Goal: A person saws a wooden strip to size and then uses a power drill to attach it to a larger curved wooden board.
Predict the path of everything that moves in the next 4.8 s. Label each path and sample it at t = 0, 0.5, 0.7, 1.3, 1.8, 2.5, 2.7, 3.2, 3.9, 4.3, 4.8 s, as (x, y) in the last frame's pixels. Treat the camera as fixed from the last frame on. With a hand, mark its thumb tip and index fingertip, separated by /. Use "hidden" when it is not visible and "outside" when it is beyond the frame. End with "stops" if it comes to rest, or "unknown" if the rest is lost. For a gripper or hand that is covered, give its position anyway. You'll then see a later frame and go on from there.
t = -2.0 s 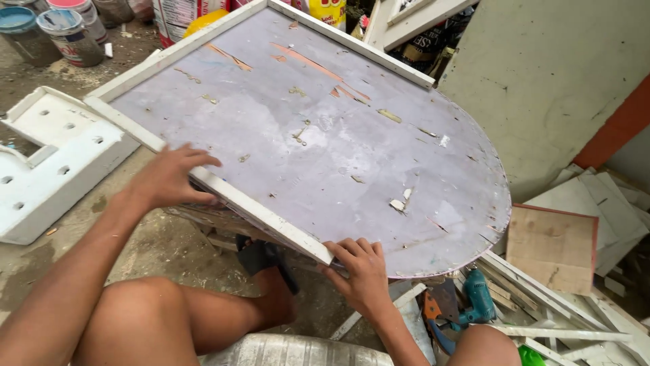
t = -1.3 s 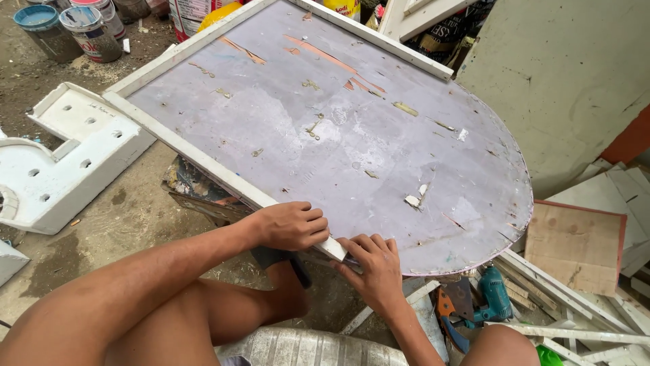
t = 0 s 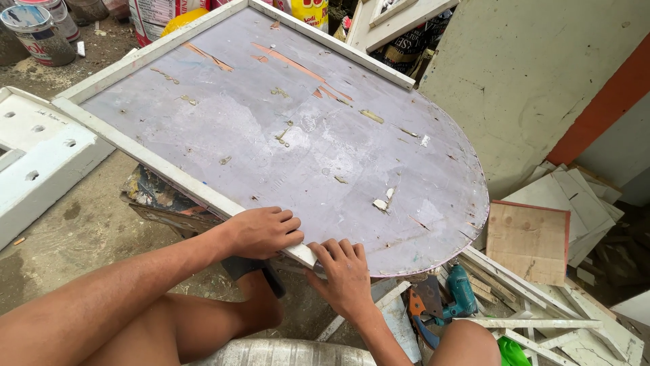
arch-shaped wooden board: (301, 140) (304, 141) (307, 138) (321, 125) (324, 126) stops
white wooden strip: (181, 179) (182, 179) (189, 181) (233, 180) (239, 183) stops
left hand: (280, 239)/(287, 238) (283, 243)/(289, 238) (300, 253)/(302, 233) (359, 242)/(348, 214) (358, 239)/(350, 216) (359, 241)/(351, 218) (359, 242)/(351, 218) (358, 241)/(347, 217) (351, 235)/(350, 219) stops
right hand: (308, 266)/(313, 250) (326, 257)/(315, 247) (336, 254)/(324, 236) (374, 241)/(378, 217) (375, 239)/(377, 223) stops

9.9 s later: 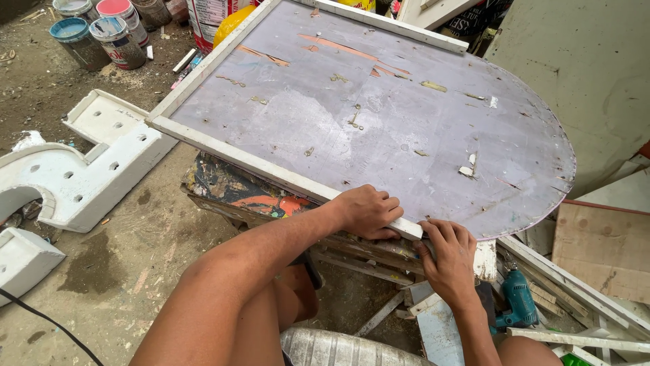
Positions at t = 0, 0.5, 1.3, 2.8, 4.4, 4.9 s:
arch-shaped wooden board: (371, 120) (371, 120) (371, 121) (366, 119) (386, 49) (435, 7)
white wooden strip: (280, 177) (281, 174) (281, 176) (277, 171) (196, 15) outside
left hand: (398, 237)/(387, 214) (395, 235)/(389, 214) (398, 235)/(389, 214) (385, 229)/(382, 214) (343, 88)/(318, 38) (382, 9)/outside
right hand: (417, 244)/(420, 227) (415, 238)/(419, 225) (417, 242)/(420, 225) (510, 237)/(526, 231) (605, 148)/outside (629, 100)/(646, 56)

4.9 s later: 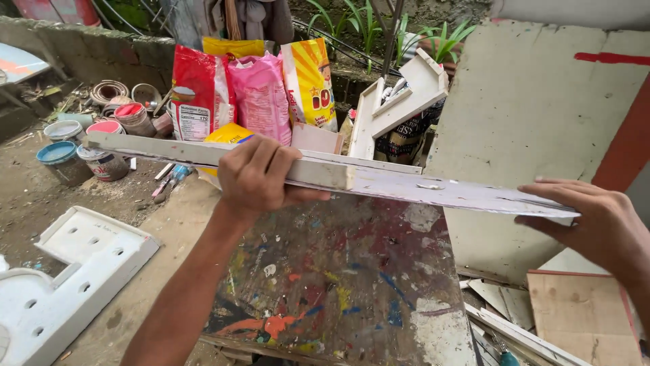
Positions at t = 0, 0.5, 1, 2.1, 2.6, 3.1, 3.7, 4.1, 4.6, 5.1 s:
arch-shaped wooden board: (371, 178) (435, 148) (360, 239) (396, 332) (333, 351) (331, 290) (325, 255) (313, 247) (327, 253) (336, 252)
white wooden strip: (211, 156) (375, 212) outside outside outside outside (371, 362) (358, 352) (368, 355) (371, 355)
right hand: (525, 225)/(524, 196) (592, 325)/(639, 305) (439, 334)/(451, 324) outside outside outside (373, 354)/(359, 341) outside (523, 360)/outside (524, 358)/(526, 365)

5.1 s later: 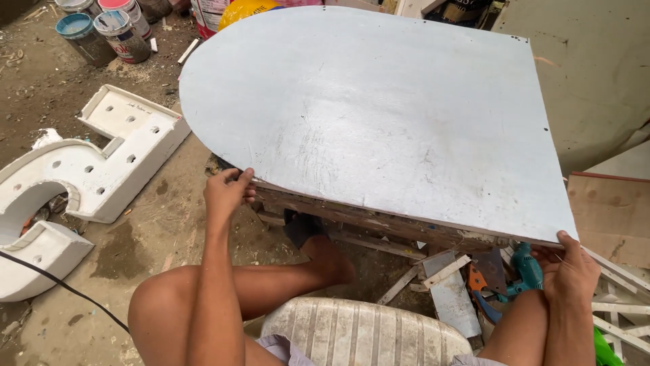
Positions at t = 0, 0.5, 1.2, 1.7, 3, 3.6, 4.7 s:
arch-shaped wooden board: (376, 117) (369, 118) (356, 119) (360, 118) (357, 118) (350, 117) (371, 122)
left hand: (251, 173)/(245, 174) (248, 172)/(247, 170) (259, 169)/(249, 172) (265, 170)/(257, 173) (266, 168)/(258, 172) (260, 169)/(257, 174) (244, 181)/(241, 173)
right hand: (557, 233)/(556, 240) (559, 233)/(553, 241) (559, 231)/(555, 221) (568, 235)/(554, 219) (558, 249)/(564, 248) (555, 250)/(561, 232) (561, 237)/(554, 230)

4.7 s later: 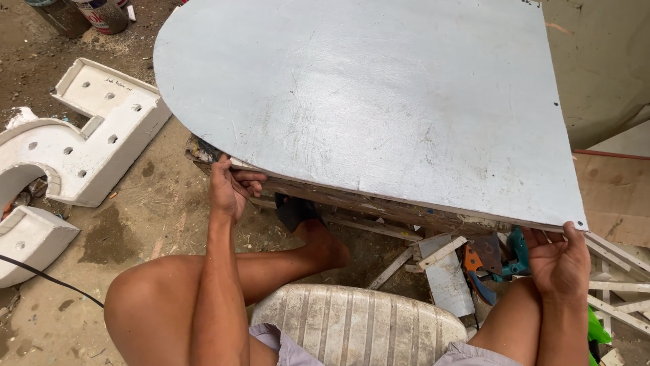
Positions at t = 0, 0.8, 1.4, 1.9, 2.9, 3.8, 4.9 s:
arch-shaped wooden board: (366, 97) (361, 94) (348, 88) (355, 91) (345, 87) (349, 91) (332, 87)
white wooden strip: (396, 201) (397, 202) (387, 198) (393, 202) (388, 200) (390, 200) (349, 190)
left hand: (227, 164)/(224, 155) (242, 154)/(238, 163) (242, 151)/(233, 155) (246, 152)/(222, 155) (244, 151)/(237, 159) (247, 151)/(240, 166) (207, 139)/(204, 147)
right hand: (567, 222)/(560, 215) (565, 225)/(558, 220) (570, 224)/(553, 219) (566, 222)/(558, 215) (562, 240)/(564, 235) (569, 225)/(563, 237) (520, 221)/(523, 228)

